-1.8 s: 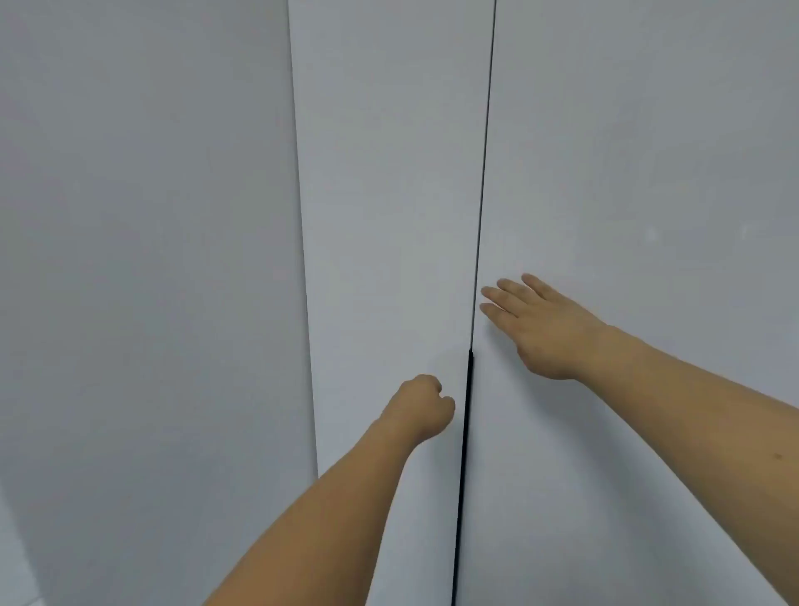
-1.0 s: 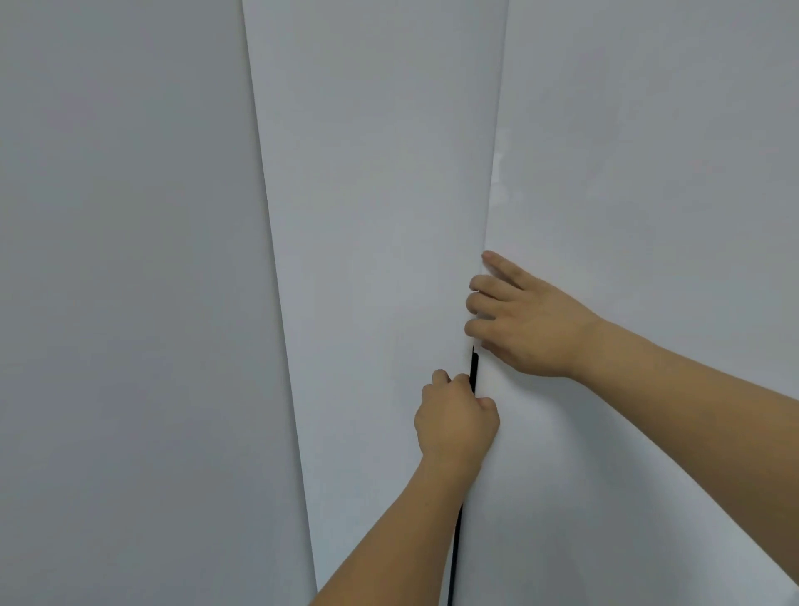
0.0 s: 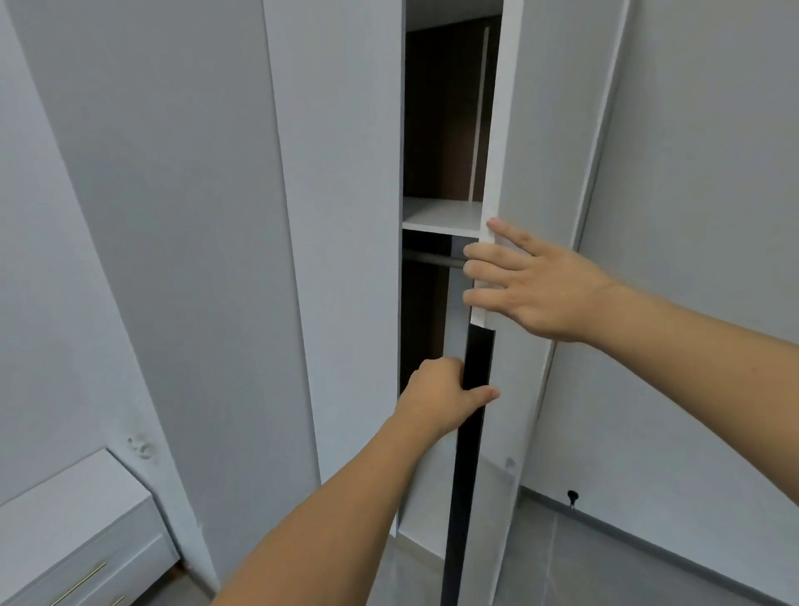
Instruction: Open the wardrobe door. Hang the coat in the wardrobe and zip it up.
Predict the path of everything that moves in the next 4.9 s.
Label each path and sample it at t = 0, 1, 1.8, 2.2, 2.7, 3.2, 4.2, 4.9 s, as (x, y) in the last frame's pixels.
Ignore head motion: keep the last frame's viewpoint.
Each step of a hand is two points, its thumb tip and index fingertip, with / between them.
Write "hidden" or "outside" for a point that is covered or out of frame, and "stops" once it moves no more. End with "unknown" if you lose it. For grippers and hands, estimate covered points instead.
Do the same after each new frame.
white wardrobe door with black handle: (531, 250) (589, 283) hidden hidden hidden hidden hidden hidden
plain white wardrobe door: (347, 262) (347, 262) (347, 212) (332, 219) (267, 229) (221, 249) (219, 296) hidden
left hand: (497, 386)/(465, 390) (360, 306)/(367, 287) (386, 284)/(407, 269) (366, 298)/(384, 282) (283, 286)/(278, 270) (196, 274)/(187, 284) (68, 405)/(67, 396) unknown
right hand: (505, 291)/(475, 289) (399, 232)/(402, 218) (398, 180)/(398, 188) (374, 183)/(375, 200) (272, 197)/(275, 193) (201, 224)/(197, 205) (123, 392)/(121, 382) outside

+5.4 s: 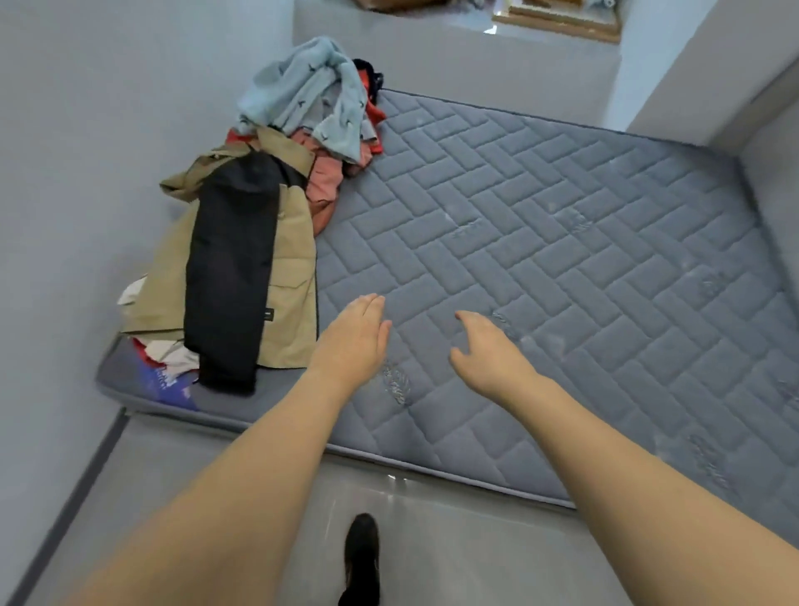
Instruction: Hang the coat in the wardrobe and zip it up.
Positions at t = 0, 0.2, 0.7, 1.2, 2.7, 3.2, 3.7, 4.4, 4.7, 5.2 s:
khaki and black coat: (235, 256) (235, 256) (235, 256) (213, 213) (236, 227) (241, 252) (258, 218) (571, 375) outside hidden
left hand: (383, 320)/(376, 296) (302, 319)/(296, 297) (219, 275)/(210, 260) (178, 207)/(174, 203) (254, 166)/(245, 188) (228, 235)/(234, 235) (246, 182)/(250, 177) (627, 285)/(638, 288) outside unknown
right hand: (455, 344)/(460, 307) (368, 328)/(371, 296) (308, 249)/(305, 235) (259, 205)/(265, 192) (273, 230)/(260, 234) (271, 177)/(294, 171) (334, 195)/(332, 191) (738, 450)/(723, 434) outside unknown

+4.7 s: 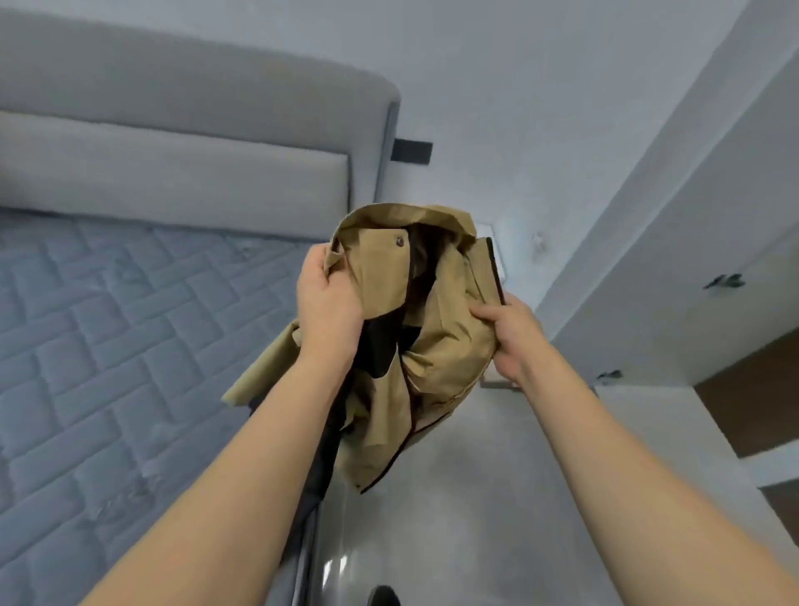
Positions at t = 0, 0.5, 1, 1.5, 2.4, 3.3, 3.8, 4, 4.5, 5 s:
khaki and black coat: (390, 344) (626, 274) (776, 288) outside outside outside outside outside outside outside
left hand: (336, 259)/(356, 259) (600, 166)/(617, 172) (785, 185)/outside outside outside outside outside outside outside outside
right hand: (464, 307)/(466, 290) (694, 247)/(683, 258) outside outside outside outside outside outside outside outside

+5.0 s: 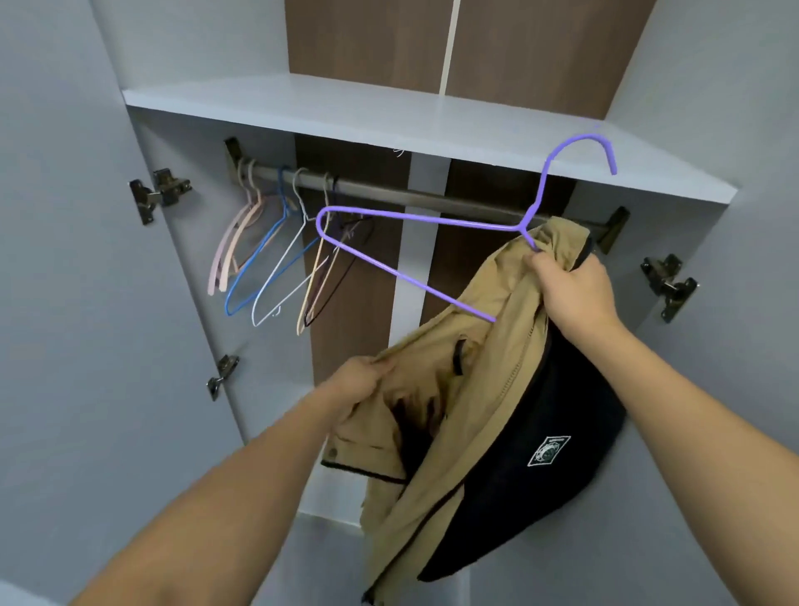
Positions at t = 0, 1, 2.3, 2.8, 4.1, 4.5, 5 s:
khaki and black coat: (481, 419) (382, 423) (344, 395) (360, 344) (325, 343) (318, 352) (318, 368)
purple hanger: (502, 262) (387, 306) (367, 255) (366, 213) (365, 262) hidden hidden
left hand: (395, 363)/(396, 377) (309, 298)/(320, 314) (328, 286)/(327, 272) (347, 241)/(353, 235) (355, 353)/(349, 325) (351, 429)/(347, 408) (359, 431)/(357, 429)
right hand: (532, 249)/(528, 263) (420, 284)/(434, 299) (376, 263)/(387, 264) (393, 234)/(390, 238) (369, 338)/(386, 321) (367, 403)/(391, 385) (368, 430)/(362, 438)

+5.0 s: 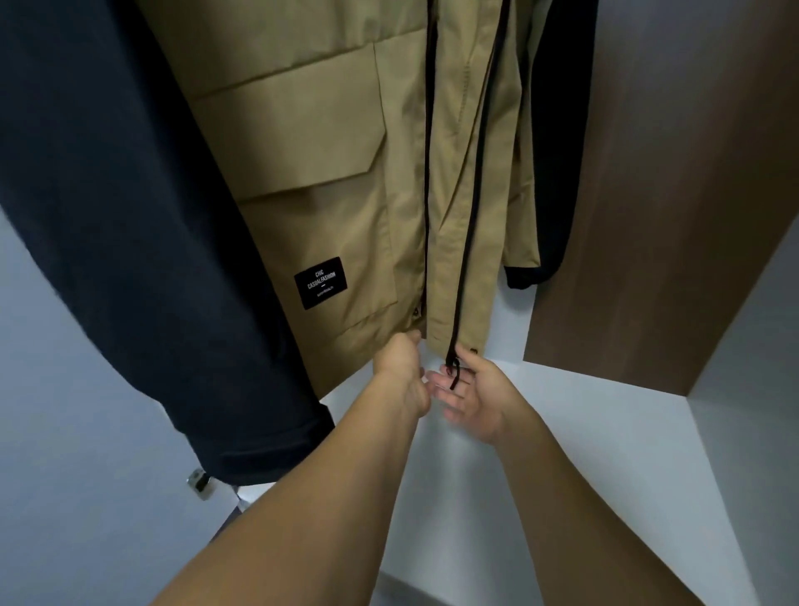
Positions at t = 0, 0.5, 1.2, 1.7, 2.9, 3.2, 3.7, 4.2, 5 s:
khaki and black coat: (325, 162) (336, 174) (348, 203) (360, 213) (335, 226) (335, 223) (326, 227) stops
left hand: (424, 336)/(423, 342) (403, 296)/(379, 329) (440, 324)/(437, 329) (454, 369)/(445, 355) (417, 366)/(408, 361) (414, 368)/(407, 363) (407, 358)/(403, 352) (408, 357)/(405, 354) (405, 359)/(399, 358)
right hand: (449, 348)/(434, 370) (453, 366)/(427, 372) (482, 391)/(468, 385) (480, 382)/(476, 380) (446, 381)/(449, 374) (445, 371)/(451, 366) (432, 368)/(437, 360) (433, 368)/(435, 358) (432, 362)/(436, 354)

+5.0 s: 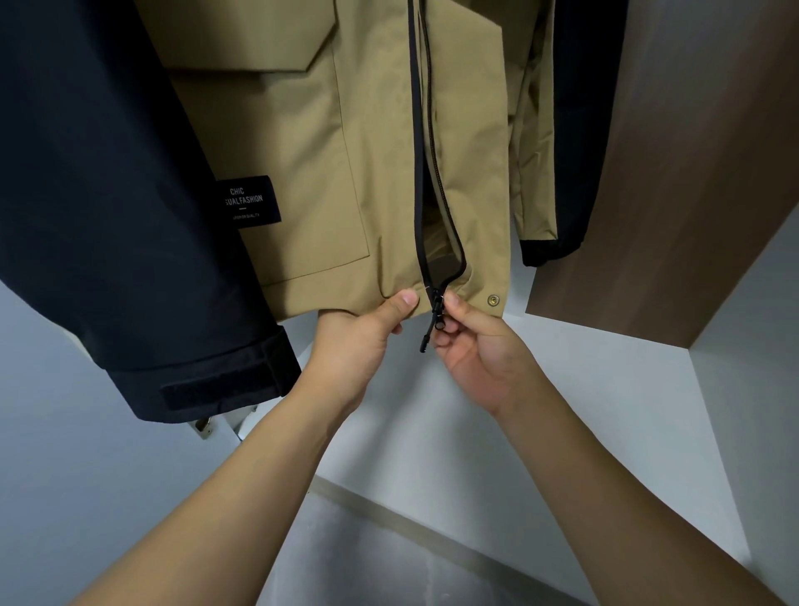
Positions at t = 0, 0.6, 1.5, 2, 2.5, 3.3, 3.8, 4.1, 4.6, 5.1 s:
khaki and black coat: (325, 144) (321, 141) (320, 146) (335, 126) (330, 58) (345, 49) (340, 56) (317, 13) outside outside
left hand: (410, 293)/(404, 292) (407, 284)/(387, 325) (405, 332)/(386, 357) (413, 307)/(403, 314) (408, 257)/(410, 240) (422, 235)/(421, 230) (411, 160)/(410, 152) (433, 152)/(418, 155) (416, 39)/(427, 22) outside
right hand: (439, 297)/(442, 289) (428, 288)/(430, 292) (413, 302)/(418, 313) (435, 298)/(429, 298) (433, 279)/(435, 266) (427, 284)/(435, 257) (427, 324)/(431, 309) (446, 256)/(467, 229) (419, 231)/(449, 239) (417, 122)/(428, 130)

